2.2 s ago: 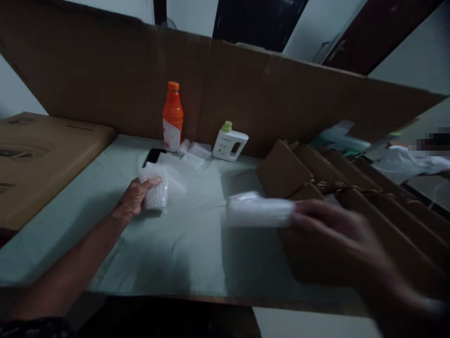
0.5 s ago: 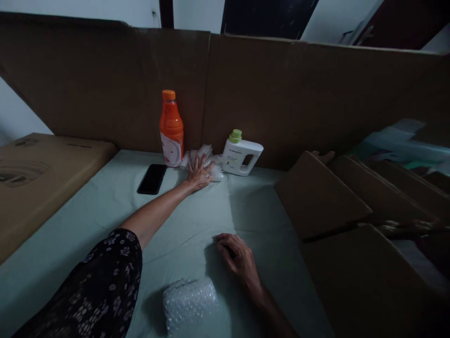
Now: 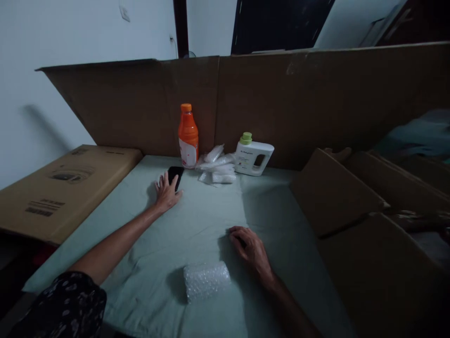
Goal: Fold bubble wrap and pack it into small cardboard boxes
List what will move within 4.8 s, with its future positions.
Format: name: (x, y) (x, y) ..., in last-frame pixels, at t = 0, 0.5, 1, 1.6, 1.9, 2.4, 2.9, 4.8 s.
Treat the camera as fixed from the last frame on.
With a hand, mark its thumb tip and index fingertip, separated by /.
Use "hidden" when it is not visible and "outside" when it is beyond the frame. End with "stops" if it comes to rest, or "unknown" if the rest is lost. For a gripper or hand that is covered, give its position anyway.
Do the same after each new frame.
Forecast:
bubble wrap strip: (207, 280) (207, 280) (207, 280) (216, 297) (215, 289) (215, 289) (215, 289) (258, 289)
small cardboard box with red-and-white packets: (380, 277) (380, 277) (380, 277) (433, 334) (294, 265) (229, 204) (229, 196) (226, 201)
left hand: (182, 191)/(178, 177) (175, 189)/(169, 175) (183, 203)/(178, 182) (214, 321)/(228, 277) (190, 269)/(193, 232) (190, 228)/(183, 202) (195, 228)/(194, 206) (167, 296)/(175, 291)
right hand: (232, 236)/(229, 241) (232, 236)/(228, 240) (239, 247)/(234, 244) outside (295, 285)/(290, 287) (268, 250)/(271, 234) (251, 236)/(251, 226) (314, 290)/(319, 283)

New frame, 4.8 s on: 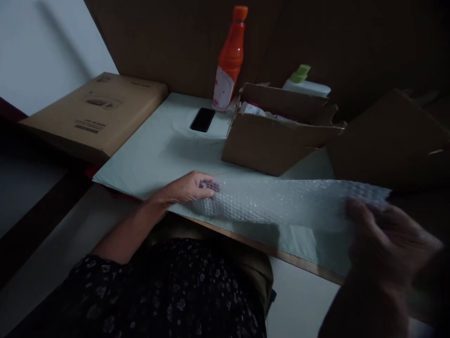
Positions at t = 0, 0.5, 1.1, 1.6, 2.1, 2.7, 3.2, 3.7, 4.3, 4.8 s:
bubble wrap strip: (288, 202) (259, 197) (254, 197) (243, 207) (242, 241) (251, 206) (247, 202) (244, 199) (243, 199) (241, 209)
left hand: (215, 194)/(218, 194) (246, 211)/(255, 184) (213, 183)/(211, 169) (210, 170)/(213, 167) (247, 190)/(262, 181) (233, 213)/(238, 188) (241, 231)/(243, 204) (235, 210)/(235, 193) (233, 200)/(234, 185) (238, 210)/(232, 185)
right hand: (348, 201)/(350, 201) (255, 196)/(256, 177) (321, 209)/(323, 204) (304, 246)/(306, 221) (262, 314)/(239, 282) (272, 244)/(287, 220) (256, 236)/(249, 229) (252, 229)/(248, 214) (249, 221)/(243, 209) (253, 219)/(248, 212)

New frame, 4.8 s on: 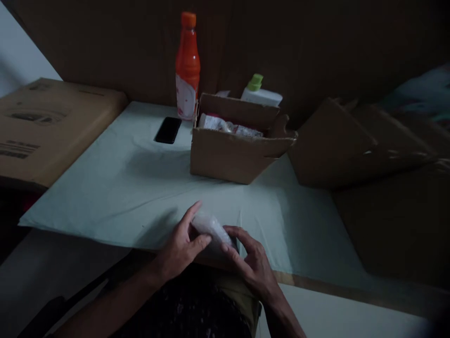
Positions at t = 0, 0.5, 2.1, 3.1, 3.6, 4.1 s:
bubble wrap strip: (212, 229) (235, 218) (229, 136) (200, 148) (155, 135) hidden
small cardboard box with red-and-white packets: (237, 140) (237, 140) (237, 140) (211, 149) (170, 133) (38, 73)
left hand: (207, 232)/(201, 201) (233, 232)/(232, 188) (197, 156)/(178, 123) (184, 180)/(164, 144) (146, 167)/(125, 129) (73, 112)/(15, 88)
right hand: (224, 242)/(218, 232) (240, 227)/(242, 232) (308, 142)/(310, 133) (238, 168)/(240, 163) (194, 147)/(200, 145) (139, 159)/(130, 138)

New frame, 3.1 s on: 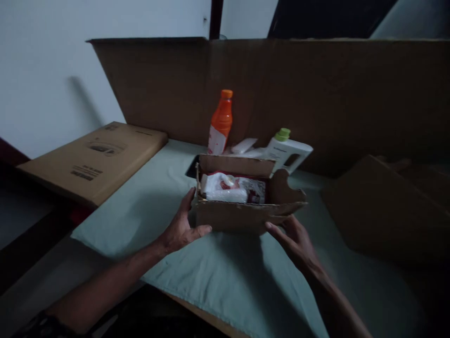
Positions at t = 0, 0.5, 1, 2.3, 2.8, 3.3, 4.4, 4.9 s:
bubble wrap strip: (229, 195) (190, 178) hidden hidden hidden hidden hidden hidden
small cardboard box with red-and-white packets: (239, 197) (203, 178) (124, 130) (146, 126) stops
small cardboard box with white carton: (373, 202) (373, 202) (373, 202) (373, 202) (384, 214) (299, 222) (272, 200) (272, 200)
bubble wrap strip: hidden hidden hidden hidden hidden hidden (226, 157) (232, 142)
left hand: (210, 225)/(195, 185) (177, 205)/(166, 169) (130, 150)/(101, 134) unknown
right hand: (265, 220)/(266, 213) (222, 193)/(227, 190) (168, 192)/(165, 173) (265, 190)/(267, 176) (390, 229)/(388, 236) (414, 264)/(381, 248) (303, 232)/(291, 236) (301, 230)/(286, 229)

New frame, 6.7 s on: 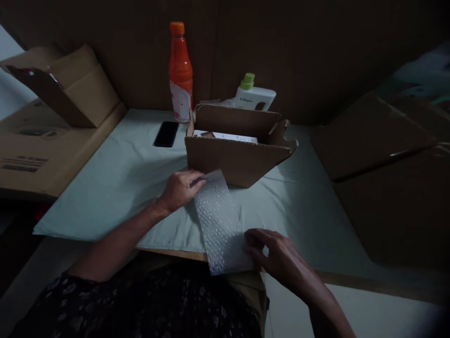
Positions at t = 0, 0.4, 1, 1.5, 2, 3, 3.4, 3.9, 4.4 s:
small cardboard box with white carton: (236, 146) (236, 146) (234, 130) stops
bubble wrap strip: (220, 223) (220, 227) (220, 227) (218, 227) (216, 219) (216, 205) (216, 212) (216, 219) (213, 223)
left hand: (202, 181)/(205, 178) (189, 176)/(179, 152) (196, 164)/(194, 149) (203, 184)/(205, 185) (201, 252)/(217, 238) (209, 234)/(211, 217) (204, 226)/(208, 213) (202, 231)/(209, 217) (204, 231)/(212, 218)
right hand: (247, 248)/(248, 250) (258, 200)/(259, 190) (251, 169)/(251, 161) (240, 240)/(232, 231) (245, 269)/(233, 250) (231, 238)/(221, 232) (233, 238)/(230, 228) (228, 237)/(224, 227) (226, 231)/(222, 222)

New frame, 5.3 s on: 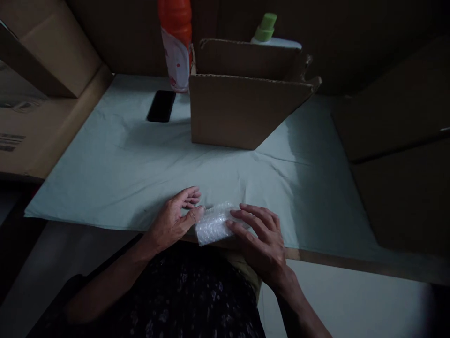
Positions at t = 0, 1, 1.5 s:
bubble wrap strip: (214, 224) (226, 226) (281, 155)
left hand: (202, 206)/(200, 189) (218, 229)/(230, 205) (213, 111)/(220, 80)
right hand: (238, 227)/(226, 225) (235, 222)/(234, 217) (306, 146)/(306, 148)

